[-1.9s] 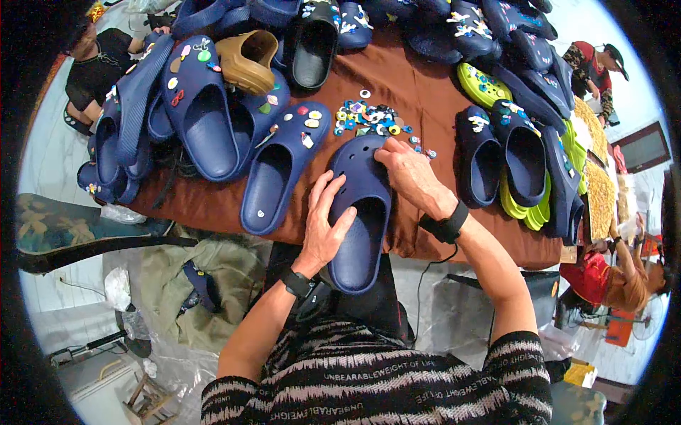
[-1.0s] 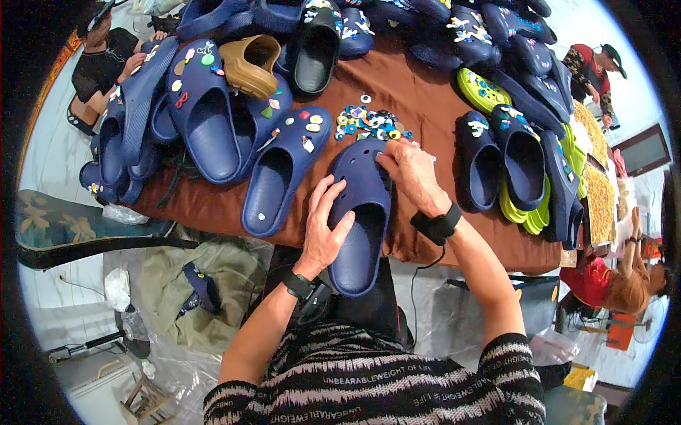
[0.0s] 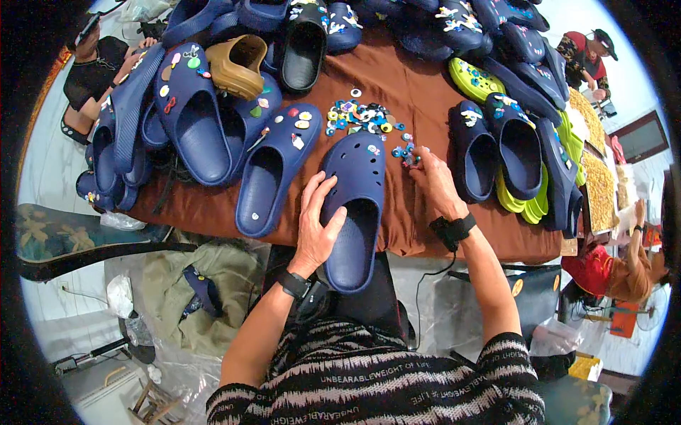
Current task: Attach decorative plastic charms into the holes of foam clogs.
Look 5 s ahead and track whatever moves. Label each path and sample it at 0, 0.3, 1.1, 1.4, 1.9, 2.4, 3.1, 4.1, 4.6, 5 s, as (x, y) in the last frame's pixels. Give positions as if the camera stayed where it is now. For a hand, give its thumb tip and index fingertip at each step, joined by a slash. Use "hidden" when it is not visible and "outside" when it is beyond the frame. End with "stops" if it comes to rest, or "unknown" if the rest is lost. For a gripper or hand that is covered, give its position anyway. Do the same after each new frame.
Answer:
small blue cartoon charm: (416, 159) (407, 159) (375, 159) stops
small blue cartoon charm: hidden hidden hidden hidden hidden hidden (419, 157) (378, 171) stops
right hand: (412, 170)/(416, 158) (408, 162)/(410, 163) (380, 164)/(381, 158) (382, 164)/(383, 160) (384, 172)/(378, 165) (399, 161)/(393, 154) (425, 158)/(424, 152) (377, 168)/(381, 171) (375, 167)/(387, 176) (372, 171)/(384, 183)

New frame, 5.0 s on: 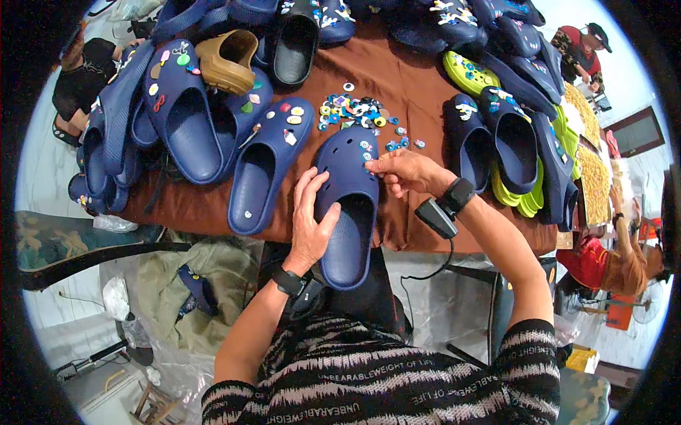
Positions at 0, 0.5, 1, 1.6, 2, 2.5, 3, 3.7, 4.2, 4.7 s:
right hand: (366, 165)/(379, 178) (362, 164)/(380, 174) (371, 159)/(380, 170) (361, 170)/(383, 172) (373, 168)/(375, 162) (377, 165)/(375, 159) (386, 177)/(375, 166) (381, 176)/(374, 164) (375, 167)/(372, 156) (373, 166)/(368, 159)

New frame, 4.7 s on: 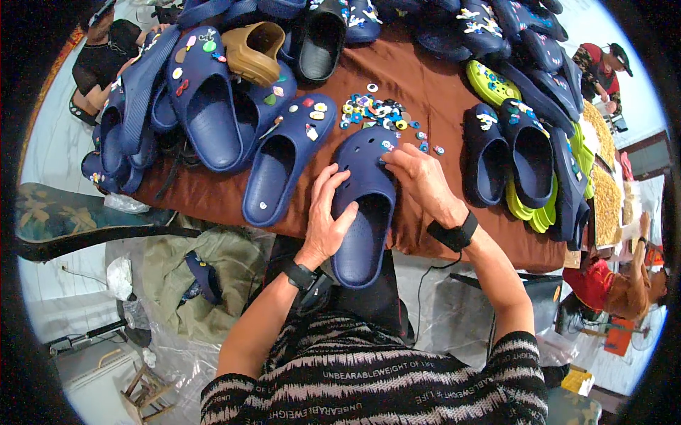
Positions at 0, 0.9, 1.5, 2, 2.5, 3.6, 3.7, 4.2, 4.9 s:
small blue cartoon charm: (438, 150) (438, 150) (437, 150) (442, 156) (394, 176) stops
right hand: (391, 168)/(387, 161) (397, 179)/(390, 170) (436, 152)/(434, 145) (440, 159)/(444, 157) (396, 176)/(397, 176) (396, 191)/(389, 180) (396, 192)/(389, 180) (395, 185)/(386, 172) (401, 183)/(391, 174)

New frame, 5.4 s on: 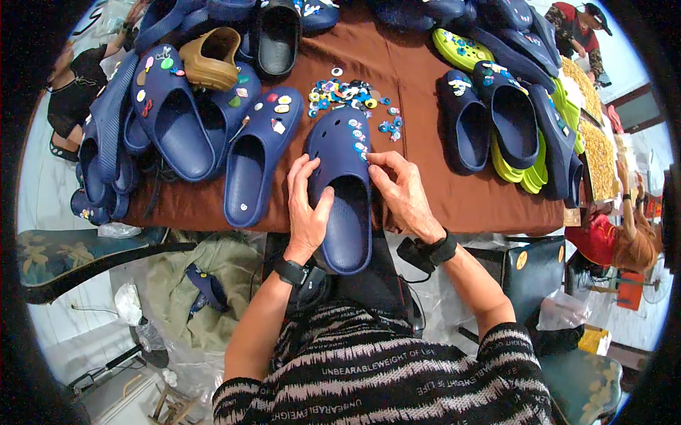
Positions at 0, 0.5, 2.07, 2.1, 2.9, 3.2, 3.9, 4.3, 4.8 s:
small blue cartoon charm: (396, 136) (397, 137) (335, 122) stops
small blue cartoon charm: hidden (393, 111) hidden hidden hidden hidden (393, 109) (384, 101) (326, 127)
left hand: (329, 190)/(316, 161) (330, 191)/(318, 162) (340, 193)/(323, 162) (339, 193)/(323, 162) (338, 193)/(324, 162) (334, 193)/(321, 162) (333, 194)/(320, 164) (335, 193)/(321, 163) (342, 193)/(325, 160)
right hand: (371, 169)/(368, 160) (398, 137)/(402, 137) (355, 132)/(357, 133) (357, 134)/(358, 134) (350, 128)/(347, 121) (345, 129)/(348, 122) (396, 110)/(399, 105) (387, 103)/(391, 98) (333, 129)/(330, 124)

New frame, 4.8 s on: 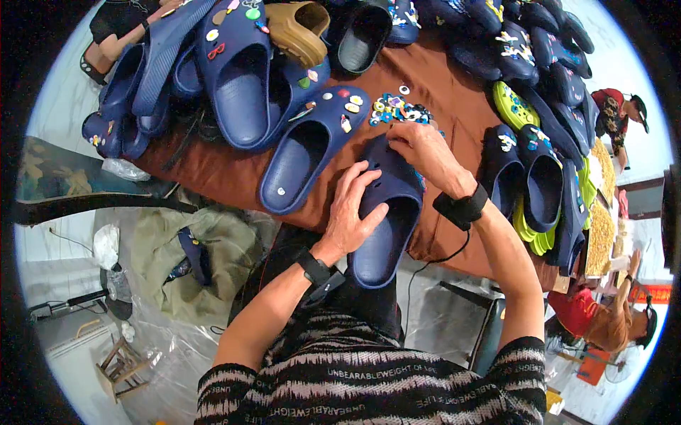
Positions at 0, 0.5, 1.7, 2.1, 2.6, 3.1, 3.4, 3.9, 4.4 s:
small blue cartoon charm: hidden hidden (445, 156) (442, 162) (446, 147) (416, 143) (382, 156) (373, 167) (375, 173)
right hand: (393, 146)/(390, 139) (392, 153)/(389, 149) (460, 168)/(456, 162) (443, 170)/(441, 158) (451, 146)/(443, 145) (418, 148)/(413, 138) (391, 159)/(385, 150) (381, 167)/(382, 163) (382, 183)/(383, 173)

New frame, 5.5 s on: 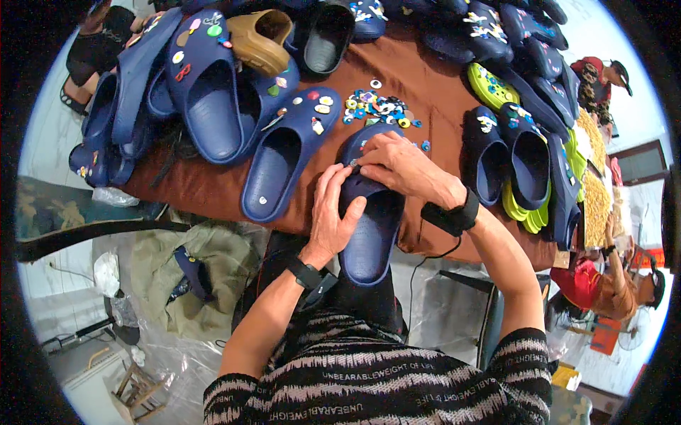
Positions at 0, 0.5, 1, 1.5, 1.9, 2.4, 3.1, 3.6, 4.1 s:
small blue cartoon charm: (425, 146) (425, 145) (412, 137) (349, 171) (355, 177) (357, 177) (357, 177) hidden hidden
small blue cartoon charm: (413, 148) (413, 148) (413, 148) (413, 148) (413, 148) (413, 148) (413, 148) (412, 148) (414, 168)
right hand: (366, 174)/(360, 164) (430, 145)/(431, 144) (411, 139)/(411, 134) (355, 178)/(354, 170) (366, 186)/(361, 178) (386, 168)/(377, 159) (426, 167)/(425, 160) (409, 155)/(412, 146) (412, 169)/(414, 173)

